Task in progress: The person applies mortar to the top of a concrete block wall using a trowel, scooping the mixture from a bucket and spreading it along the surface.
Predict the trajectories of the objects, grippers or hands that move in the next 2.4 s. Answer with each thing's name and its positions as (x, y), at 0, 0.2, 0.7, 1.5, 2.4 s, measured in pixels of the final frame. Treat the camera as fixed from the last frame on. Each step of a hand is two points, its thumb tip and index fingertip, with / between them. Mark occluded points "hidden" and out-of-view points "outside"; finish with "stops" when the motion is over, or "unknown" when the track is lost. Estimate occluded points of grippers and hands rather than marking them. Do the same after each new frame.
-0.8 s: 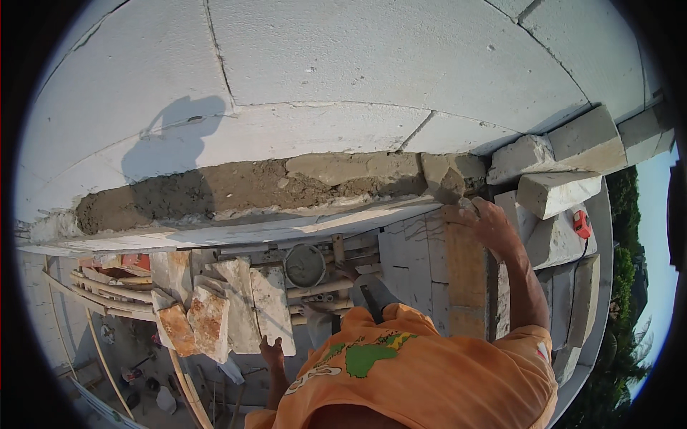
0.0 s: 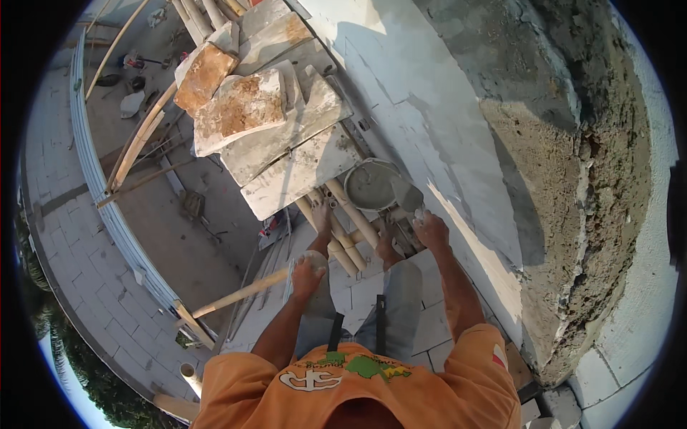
metal masonry trowel: (408, 197) (398, 189) (376, 196) (373, 196) (426, 262)
left hand: (324, 271)/(311, 256) (326, 269)/(310, 252) (322, 276)/(307, 258) (321, 276)/(308, 256) (310, 263)/(295, 244)
right hand: (415, 222)/(423, 219) (405, 207)/(411, 205) (384, 207)/(386, 207) (390, 210)/(392, 203) (452, 298)/(458, 277)

